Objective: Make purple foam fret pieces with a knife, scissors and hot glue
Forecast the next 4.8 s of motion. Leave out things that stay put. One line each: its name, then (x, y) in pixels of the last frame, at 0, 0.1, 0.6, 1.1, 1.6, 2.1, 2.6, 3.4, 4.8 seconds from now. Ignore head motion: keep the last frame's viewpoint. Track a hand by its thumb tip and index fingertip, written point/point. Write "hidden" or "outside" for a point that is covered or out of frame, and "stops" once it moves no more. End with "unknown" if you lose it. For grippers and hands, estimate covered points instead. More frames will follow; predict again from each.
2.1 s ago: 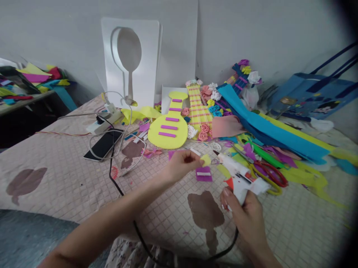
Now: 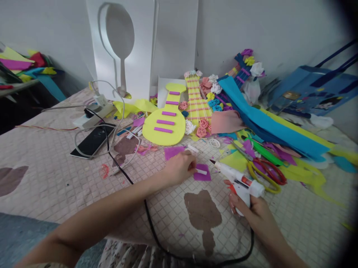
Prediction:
white hot glue gun: (241, 182) (241, 184) (241, 203) (242, 201) (245, 206) (249, 205) (247, 207) (241, 207) (238, 204)
short white foam strip: (201, 172) (201, 172) (204, 174) (203, 176) stops
left hand: (193, 170)/(194, 169) (193, 170)/(194, 170) (196, 174)/(195, 174) (196, 175)/(194, 176) (216, 175)/(217, 175) (177, 151)/(176, 151) (198, 175)/(198, 176) (199, 183)/(199, 178) (198, 180)/(195, 179)
right hand: (231, 196)/(232, 207) (233, 196)/(233, 206) (234, 215)/(232, 218) (234, 213)/(229, 209) (235, 216)/(231, 212) (239, 218)/(234, 210) (236, 220)/(231, 210) (235, 219)/(232, 217) (231, 216)/(234, 220)

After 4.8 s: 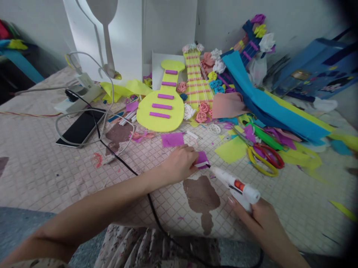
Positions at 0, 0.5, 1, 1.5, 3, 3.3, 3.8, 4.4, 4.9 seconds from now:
white hot glue gun: (237, 188) (233, 187) (234, 188) (233, 190) (239, 185) (256, 181) (248, 144) stops
left hand: (197, 166)/(194, 166) (197, 166)/(194, 165) (198, 168)/(194, 165) (194, 161)/(198, 164) (194, 163)/(198, 166) (193, 163)/(197, 166) (197, 161)/(197, 164) (195, 157)/(197, 158) (189, 154)/(191, 156)
right hand: (230, 200)/(232, 203) (226, 199)/(226, 199) (226, 200)/(231, 207) (228, 205)/(224, 199) (236, 199)/(245, 215) (247, 194)/(249, 202) (242, 152)/(243, 152) (256, 164)/(255, 159) (213, 161)/(208, 161)

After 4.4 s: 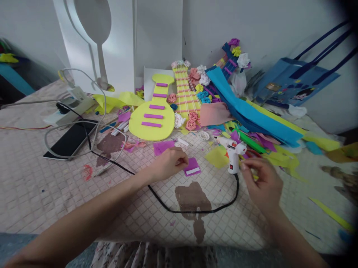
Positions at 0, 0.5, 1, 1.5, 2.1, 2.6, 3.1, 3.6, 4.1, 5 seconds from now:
left hand: (185, 164)/(188, 165) (180, 161)/(182, 163) (181, 159)/(183, 161) (186, 174)/(189, 170) (184, 170)/(189, 168) (186, 172)/(192, 168) (185, 167)/(189, 167) (184, 165)/(188, 165) (184, 164)/(187, 164) (188, 166)/(185, 168)
right hand: (240, 167)/(239, 163) (202, 167)/(198, 167) (202, 169)/(200, 171) (205, 173)/(200, 170) (202, 171)/(195, 169) (201, 169)/(196, 168) (200, 169)/(195, 167) (202, 171)/(194, 170) (199, 168)/(194, 168) (199, 168)/(194, 165)

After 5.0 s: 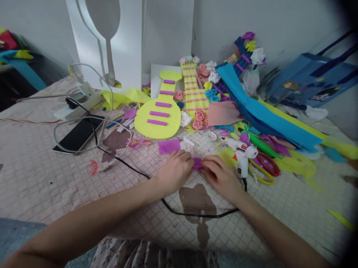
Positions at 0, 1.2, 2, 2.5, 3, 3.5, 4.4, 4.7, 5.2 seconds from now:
small purple sheet: (197, 163) (197, 164) (196, 163) (196, 162) (197, 162) (197, 161) (194, 161) (193, 160) (196, 152)
left hand: (194, 167)/(190, 169) (192, 167)/(191, 168) (193, 164)/(190, 166) (191, 162)/(189, 165) (191, 163)/(189, 165) (190, 162)/(189, 166) (192, 163)/(189, 163) (192, 159)/(190, 161) (200, 159)/(196, 158)
right hand: (205, 170)/(200, 166) (202, 170)/(199, 170) (203, 166)/(200, 167) (203, 163)/(201, 166) (252, 177)/(262, 172) (245, 171)/(251, 167) (201, 165)/(195, 166) (202, 164)/(194, 163) (203, 159)/(205, 152)

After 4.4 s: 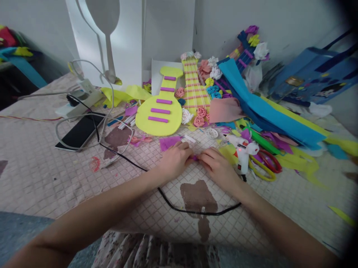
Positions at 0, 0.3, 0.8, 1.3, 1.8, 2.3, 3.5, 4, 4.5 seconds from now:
small purple sheet: (195, 158) (194, 156) (197, 148) (193, 149) (194, 149) (195, 150) (197, 149) (199, 150) (199, 151)
left hand: (193, 160)/(190, 160) (193, 156)/(191, 158) (202, 155)/(197, 154) (200, 152)/(191, 152) (196, 152)/(190, 150) (198, 149)/(194, 150) (200, 151)/(195, 150) stops
right hand: (202, 162)/(196, 163) (203, 161)/(196, 160) (204, 155)/(207, 148) (203, 157)/(198, 151) (202, 154)/(201, 147) (203, 156)/(201, 158) (204, 158)/(201, 157) stops

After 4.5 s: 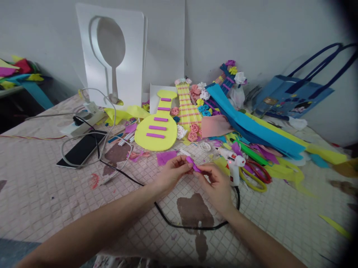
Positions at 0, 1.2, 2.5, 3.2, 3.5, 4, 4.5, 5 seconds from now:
white hot glue gun: (233, 161) (232, 170) (220, 178) (219, 174) (220, 179) (232, 156) stops
small purple sheet: (193, 165) (186, 158) (183, 155) (183, 155) (182, 152) (187, 160) (191, 165) (193, 167)
left hand: (194, 165)/(192, 164) (187, 159)/(184, 157) (183, 156)/(180, 153) (183, 156)/(180, 153) (180, 153)/(178, 150) (187, 159)/(184, 158) (190, 166)/(186, 162) (193, 169)/(190, 163)
right hand: (198, 173)/(196, 169) (223, 178)/(222, 183) (215, 187)/(218, 194) (214, 185)/(218, 193) (215, 189)/(217, 194) (227, 163)/(229, 167) (245, 178)/(249, 167) (191, 190)/(193, 158)

